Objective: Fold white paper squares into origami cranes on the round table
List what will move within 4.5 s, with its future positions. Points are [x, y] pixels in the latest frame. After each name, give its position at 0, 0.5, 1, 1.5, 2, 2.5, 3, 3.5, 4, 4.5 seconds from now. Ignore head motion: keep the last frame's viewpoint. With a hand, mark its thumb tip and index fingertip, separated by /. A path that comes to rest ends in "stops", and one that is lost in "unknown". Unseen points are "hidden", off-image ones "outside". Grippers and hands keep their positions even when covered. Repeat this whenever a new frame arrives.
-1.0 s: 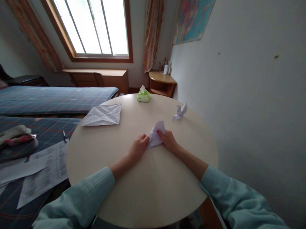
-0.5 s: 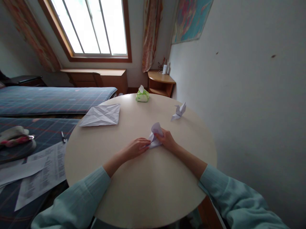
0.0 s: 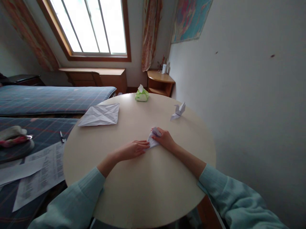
partly folded white origami paper: [154, 138] [154, 139] [154, 139] [154, 145] [152, 147] [152, 148] [152, 148] [152, 147] [146, 142] [147, 141]
left hand: [145, 152]/[152, 148] [146, 161]/[154, 152] [150, 146]/[153, 138] [149, 139]/[147, 139] [150, 138]/[148, 139] [152, 136]/[151, 135] [153, 136]/[152, 136] [151, 139]/[152, 136] [142, 136]/[142, 138] [146, 137]/[144, 139]
right hand: [153, 137]/[151, 131] [151, 136]/[153, 135] [151, 136]/[152, 134] [149, 141]/[150, 141] [148, 141]/[150, 142] [148, 142]/[148, 142] [148, 142]/[149, 142] [148, 142]/[149, 142] [151, 136]/[152, 137] [152, 136]/[150, 135]

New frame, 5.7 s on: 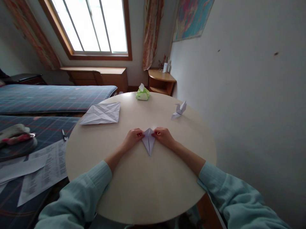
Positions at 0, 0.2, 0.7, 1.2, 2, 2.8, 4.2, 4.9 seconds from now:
left hand: [144, 135]/[145, 137] [143, 136]/[146, 137] [140, 137]/[146, 137] [140, 147]/[149, 145] [150, 143]/[150, 133] [149, 146]/[146, 127] [146, 139]/[147, 128] [145, 131]/[141, 122]
right hand: [152, 134]/[153, 136] [153, 135]/[152, 136] [155, 137]/[150, 137] [155, 152]/[148, 143] [148, 153]/[151, 142] [150, 134]/[150, 128] [153, 130]/[151, 128] [151, 132]/[156, 129]

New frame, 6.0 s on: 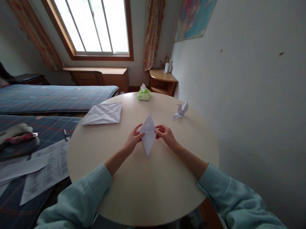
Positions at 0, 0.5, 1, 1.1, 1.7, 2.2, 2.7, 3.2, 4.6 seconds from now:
left hand: [146, 133]/[145, 126] [146, 139]/[148, 129] [143, 129]/[144, 129] [145, 131]/[144, 125] [148, 134]/[148, 133] [147, 133]/[147, 131] [148, 134]/[148, 133] [148, 135]/[148, 134] [146, 130]/[146, 129]

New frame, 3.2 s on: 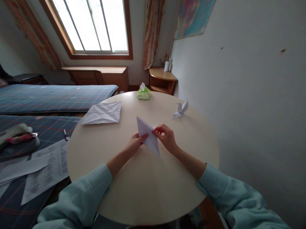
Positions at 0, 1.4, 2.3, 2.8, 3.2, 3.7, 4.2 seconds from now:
left hand: [148, 135]/[148, 133] [145, 130]/[146, 128] [145, 131]/[140, 130] [147, 132]/[146, 129] [147, 133]/[146, 133] [146, 133]/[142, 137] [148, 136]/[144, 134]

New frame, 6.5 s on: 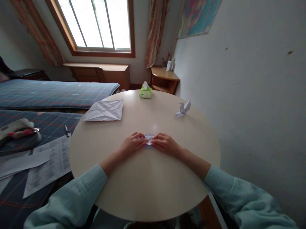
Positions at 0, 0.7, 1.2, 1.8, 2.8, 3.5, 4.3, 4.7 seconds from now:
left hand: [146, 144]/[149, 142] [147, 145]/[150, 141] [147, 145]/[149, 141] [147, 147]/[146, 144] [146, 141]/[144, 142] [146, 143]/[150, 142] [144, 139]/[148, 138] [144, 137]/[142, 140]
right hand: [153, 145]/[151, 145] [154, 143]/[152, 145] [152, 145]/[151, 146] [151, 145]/[152, 146] [152, 140]/[152, 142] [152, 142]/[148, 142] [154, 139]/[151, 139] [153, 139]/[155, 139]

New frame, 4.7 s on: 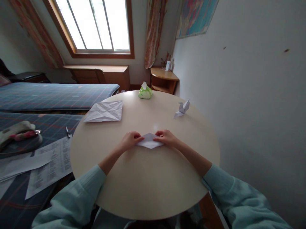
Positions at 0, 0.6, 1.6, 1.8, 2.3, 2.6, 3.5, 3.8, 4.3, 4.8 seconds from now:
left hand: [144, 137]/[142, 139] [146, 142]/[151, 140] [148, 141]/[149, 141] [148, 141]/[149, 139] [148, 141]/[151, 138] [147, 141]/[150, 137] [148, 142]/[150, 140] [148, 143]/[150, 141] [151, 147]/[154, 141] [153, 150]/[157, 139]
right hand: [153, 139]/[154, 139] [154, 142]/[151, 140] [154, 140]/[154, 141] [154, 140]/[153, 137] [153, 136]/[151, 133] [152, 135]/[149, 131] [153, 140]/[150, 141] [154, 144]/[150, 142] [161, 137]/[158, 135] [162, 139]/[158, 137]

